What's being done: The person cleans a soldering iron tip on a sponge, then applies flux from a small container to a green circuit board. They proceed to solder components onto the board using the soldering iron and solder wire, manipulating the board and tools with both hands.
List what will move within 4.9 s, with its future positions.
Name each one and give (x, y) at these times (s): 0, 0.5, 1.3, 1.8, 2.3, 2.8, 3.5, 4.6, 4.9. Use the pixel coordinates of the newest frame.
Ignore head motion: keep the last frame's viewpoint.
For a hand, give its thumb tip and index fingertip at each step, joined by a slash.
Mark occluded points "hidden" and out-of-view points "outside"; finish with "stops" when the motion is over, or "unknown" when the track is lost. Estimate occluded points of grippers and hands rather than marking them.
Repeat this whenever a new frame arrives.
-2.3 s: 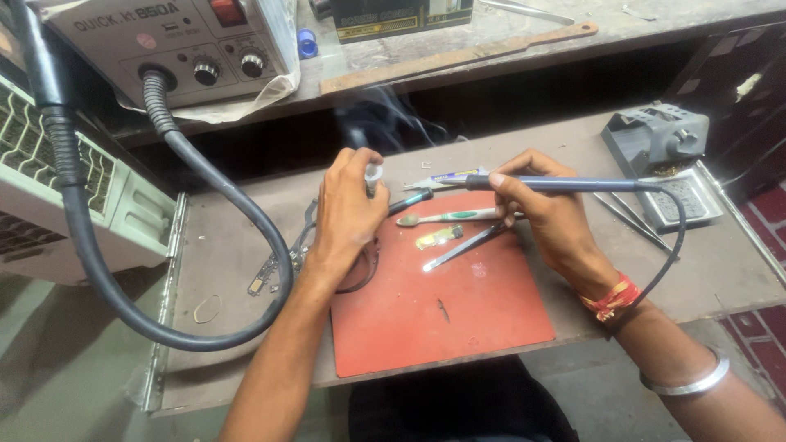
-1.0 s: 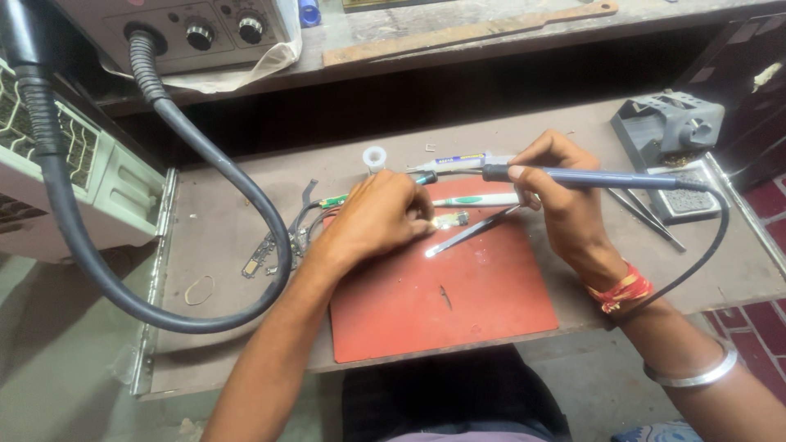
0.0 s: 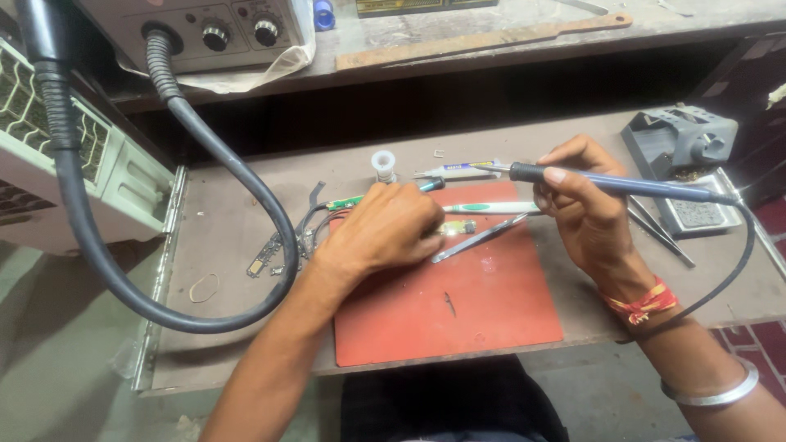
blue soldering iron: (596, 182) (597, 182) (588, 194) (583, 204) (565, 224) (559, 227) (563, 206) (544, 201) (543, 202)
small green circuit board: (454, 228) (457, 225) (452, 178) (445, 197) (433, 220) (429, 228) (426, 227) (416, 233) (414, 233)
left hand: (431, 236)/(415, 235) (430, 222)/(419, 229) (441, 172)/(430, 150) (440, 167)/(445, 164) (443, 191)/(444, 189) (440, 199)/(441, 197) (437, 197)/(434, 196) (429, 203)/(425, 202) (428, 204)/(424, 202)
right hand: (554, 176)/(552, 168) (554, 174)/(552, 168) (552, 194)/(552, 177) (544, 213)/(533, 200) (524, 236)/(517, 225) (521, 243)/(517, 224) (527, 226)/(515, 207) (515, 224)/(497, 203) (514, 226)/(496, 205)

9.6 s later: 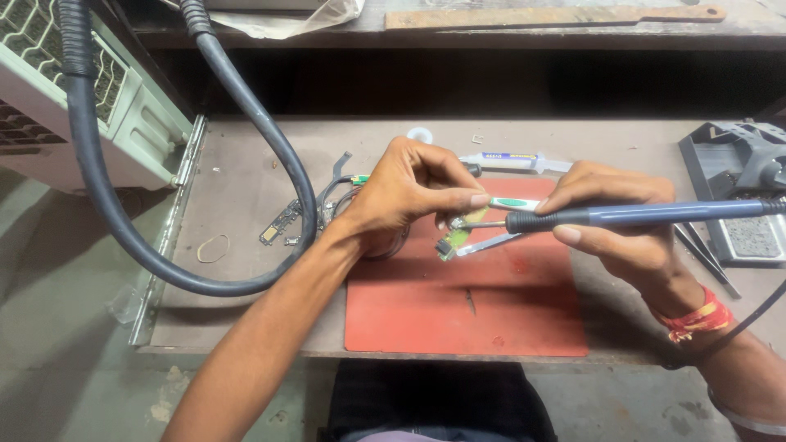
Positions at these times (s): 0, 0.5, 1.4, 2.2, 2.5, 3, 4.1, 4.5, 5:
blue soldering iron: (604, 216) (605, 217) (627, 216) (661, 199) (646, 199) (643, 215) (632, 220) stops
small green circuit board: (458, 232) (458, 232) (466, 205) (471, 183) (477, 175) (488, 177) (490, 176) stops
left hand: (482, 202)/(478, 200) (482, 203)/(481, 200) (477, 175)/(483, 157) (470, 153)/(471, 127) (470, 146)/(474, 133) (475, 153)/(466, 146) stops
right hand: (564, 232)/(547, 207) (566, 233)/(548, 209) (587, 222)/(573, 207) (640, 170)/(619, 183) (611, 181)/(605, 183) (611, 192)/(603, 196) (600, 193)/(594, 202) stops

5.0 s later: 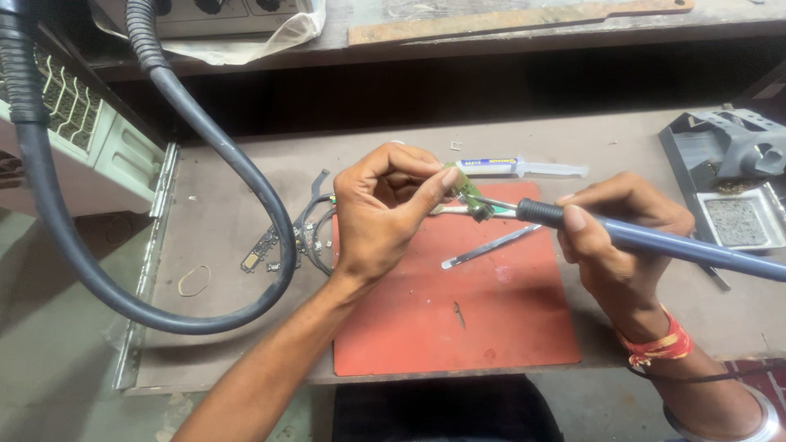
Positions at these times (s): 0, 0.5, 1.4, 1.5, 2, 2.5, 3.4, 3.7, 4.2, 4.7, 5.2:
blue soldering iron: (610, 231) (606, 231) (597, 240) (601, 238) (598, 240) (593, 247) (592, 256) (593, 255) (589, 256) (589, 257) (594, 247)
right hand: (574, 205)/(571, 214) (569, 206)/(566, 213) (550, 220)/(557, 207) (556, 219)/(562, 210) (555, 220)/(562, 209) (548, 229)/(556, 209) (556, 247)/(555, 225) (555, 245)/(555, 223) (549, 242)/(550, 225) (550, 244)/(550, 228) (548, 232)/(552, 217)

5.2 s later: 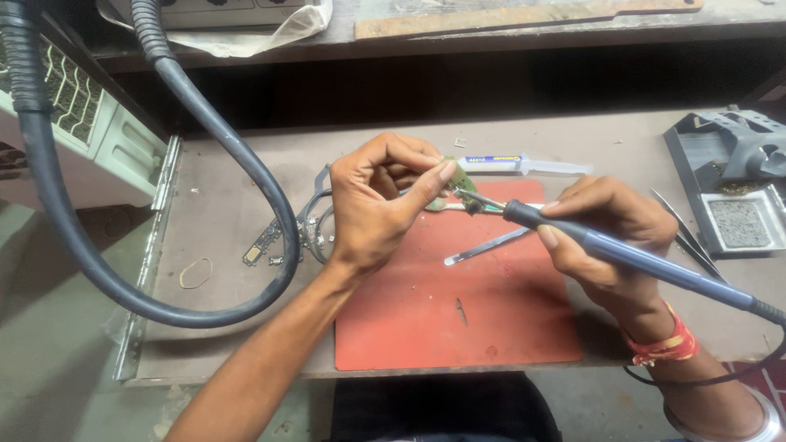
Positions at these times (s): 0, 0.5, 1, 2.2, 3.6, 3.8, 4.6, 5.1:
blue soldering iron: (594, 242) (596, 236) (599, 237) (587, 246) (595, 238) (595, 237) (602, 237) (610, 229)
small green circuit board: (464, 187) (464, 183) (464, 182) (466, 182) (469, 174) (466, 173) (469, 176) (482, 183)
left hand: (445, 173)/(436, 168) (449, 174)/(437, 168) (446, 168)/(434, 164) (446, 165)/(434, 165) (451, 166)/(437, 160) (450, 167)/(437, 156) (451, 170)/(449, 144) (457, 172)/(451, 158)
right hand: (549, 226)/(553, 211) (551, 213)/(560, 204) (560, 214)/(564, 204) (536, 216)/(552, 209) (549, 210)/(561, 201) (548, 211)/(561, 201) (562, 207)/(572, 201) (573, 201)/(590, 186)

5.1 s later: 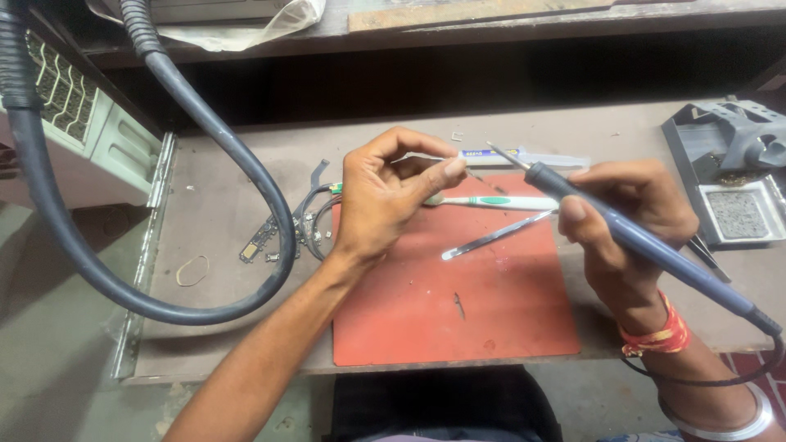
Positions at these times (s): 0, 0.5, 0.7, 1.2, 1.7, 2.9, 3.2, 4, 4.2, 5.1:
blue soldering iron: (612, 223) (611, 225) (602, 228) (587, 235) (581, 234) (587, 238) (582, 239) stops
small green circuit board: (480, 178) (473, 165) (472, 166) (467, 168) (464, 166) (467, 164) stops
left hand: (455, 166)/(448, 153) (443, 161)/(433, 167) stops
right hand: (574, 196)/(591, 179) (571, 195)/(590, 178) (558, 199)/(577, 186) (540, 205)/(563, 190) (537, 207)/(559, 191) (545, 210)/(563, 192) (542, 213)/(561, 192) stops

